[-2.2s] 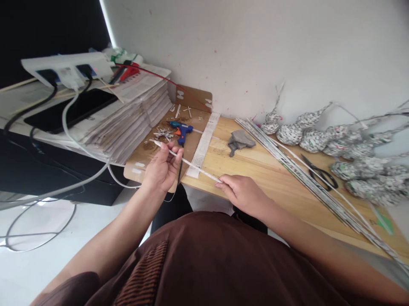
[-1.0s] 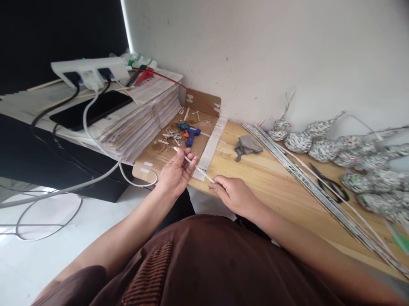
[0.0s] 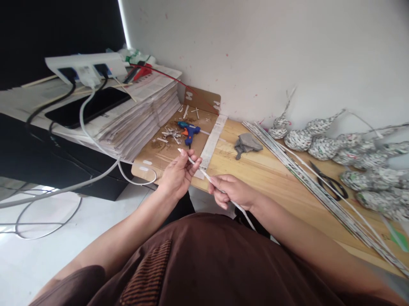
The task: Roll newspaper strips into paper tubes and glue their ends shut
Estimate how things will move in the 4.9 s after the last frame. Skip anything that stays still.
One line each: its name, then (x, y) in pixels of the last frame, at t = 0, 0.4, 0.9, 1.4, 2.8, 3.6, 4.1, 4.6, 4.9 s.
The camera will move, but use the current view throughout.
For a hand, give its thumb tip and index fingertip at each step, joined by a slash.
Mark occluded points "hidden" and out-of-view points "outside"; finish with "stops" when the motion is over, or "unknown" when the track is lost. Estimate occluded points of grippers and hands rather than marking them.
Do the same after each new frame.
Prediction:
rolled white paper tube: (220, 188) (221, 187) (221, 189) (221, 189) (225, 196) (233, 205) (204, 171) (219, 192) (198, 167)
left hand: (185, 151)/(193, 152) (184, 149)/(193, 151) (184, 150)/(192, 151) (184, 150)/(192, 150) (195, 157)/(199, 153) (193, 158)/(196, 153) (192, 158)/(195, 152) stops
right hand: (211, 176)/(211, 192) (210, 173)/(211, 189) (209, 173)/(208, 186) (209, 174)/(204, 186) (205, 167)/(202, 181) (202, 172)/(202, 180) (199, 174)/(201, 177) (200, 170)/(200, 182) (196, 172)/(199, 179)

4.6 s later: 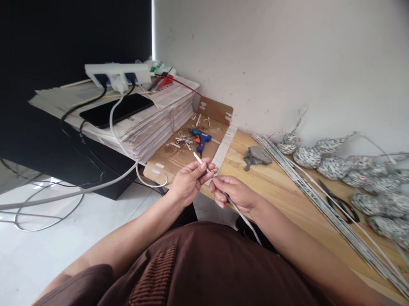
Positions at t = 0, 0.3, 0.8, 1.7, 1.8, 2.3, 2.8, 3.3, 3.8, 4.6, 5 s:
rolled white paper tube: (231, 202) (211, 176) (227, 207) (208, 196) (206, 195) (198, 198) (195, 196) (195, 197) (194, 194) (204, 195) (204, 194)
blue hot glue gun: (202, 138) (202, 138) (202, 138) (202, 138) (202, 138) (202, 139) (203, 136) (208, 117) (216, 122) (234, 162) (226, 168)
left hand: (206, 165)/(209, 160) (204, 165)/(207, 161) (200, 165)/(203, 161) (195, 165)/(193, 163) (192, 164)/(191, 164) (176, 163)/(175, 164) (172, 164)/(172, 165) (174, 164)/(174, 164) (176, 162)/(174, 161) (187, 157)/(187, 156) (190, 158)/(191, 156)
right hand: (214, 178)/(212, 191) (210, 180)/(210, 187) (206, 176)/(203, 188) (190, 158)/(194, 164) (187, 155)/(192, 162) (197, 143)/(204, 150) (199, 139)/(201, 140) (207, 126)/(201, 124) (214, 135)/(215, 132) (225, 174)/(223, 177) (218, 181)/(217, 185)

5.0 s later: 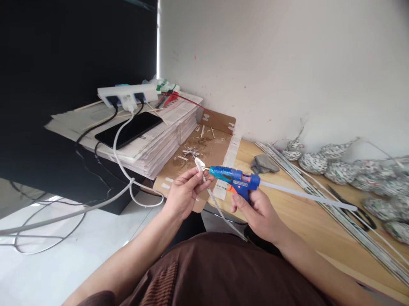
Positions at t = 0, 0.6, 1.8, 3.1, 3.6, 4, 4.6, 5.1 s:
rolled white paper tube: (219, 210) (219, 211) (216, 211) (213, 211) (214, 220) (211, 220) stops
blue hot glue gun: (238, 181) (237, 181) (234, 183) (238, 173) (214, 158) (217, 160) (222, 158) (213, 159)
left hand: (203, 173)/(203, 171) (203, 175)/(202, 171) (201, 174)/(199, 173) (199, 174)/(198, 173) (205, 185)/(204, 183) stops
right hand: (233, 196)/(232, 199) (233, 197)/(231, 199) (230, 198)/(232, 207) (233, 186)/(230, 185) (216, 165)/(218, 162) (218, 168)/(221, 169) (224, 165)/(227, 163) (219, 164)/(224, 163)

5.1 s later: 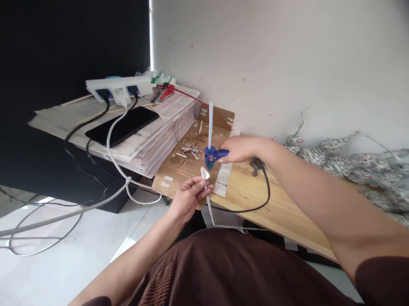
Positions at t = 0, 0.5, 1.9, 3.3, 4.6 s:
rolled white paper tube: (213, 221) (211, 219) (230, 214) (230, 200) (243, 206)
blue hot glue gun: (213, 156) (223, 146) (258, 176) (250, 177) (255, 157)
left hand: (206, 182)/(204, 181) (206, 182)/(203, 181) (221, 175)/(219, 172) (206, 168)/(208, 163) (210, 165)/(211, 160)
right hand: (219, 161)/(225, 160) (222, 154)/(225, 156) (255, 191)/(249, 194) (255, 187)/(252, 173) (250, 163)/(245, 162)

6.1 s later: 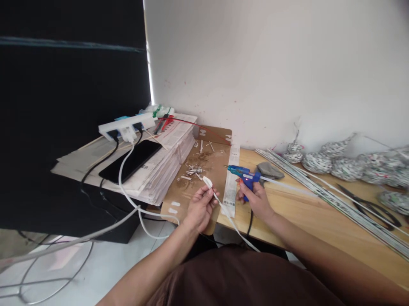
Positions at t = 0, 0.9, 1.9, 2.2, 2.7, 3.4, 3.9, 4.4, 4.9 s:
rolled white paper tube: (230, 218) (242, 232) (242, 234) (243, 234) (242, 234) (241, 234) (240, 235) (241, 235) (242, 240)
blue hot glue gun: (245, 176) (248, 175) (240, 188) (240, 188) (241, 190) (240, 189) (240, 189) (244, 187) (248, 186)
left hand: (214, 190)/(211, 188) (215, 189)/(213, 185) (218, 189)/(215, 186) (218, 189)/(215, 187) (218, 190)/(215, 187) (219, 191)/(216, 188) (218, 191)/(215, 188) (219, 191)/(215, 188) (224, 191)/(222, 190)
right hand: (241, 184)/(239, 183) (243, 185)/(238, 181) (238, 200)/(234, 199) (239, 200)/(232, 195) (240, 201)/(232, 197) (239, 201)/(236, 205) (239, 201)/(235, 202) unknown

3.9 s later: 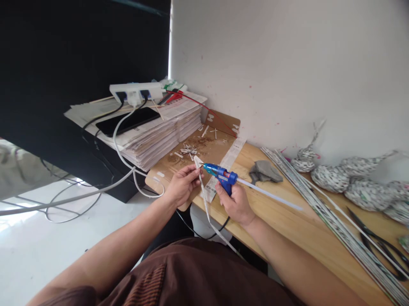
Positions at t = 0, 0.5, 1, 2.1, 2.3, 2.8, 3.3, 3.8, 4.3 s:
blue hot glue gun: (223, 176) (227, 175) (232, 174) (224, 177) (224, 177) (224, 177) (224, 177) (224, 178) (227, 176)

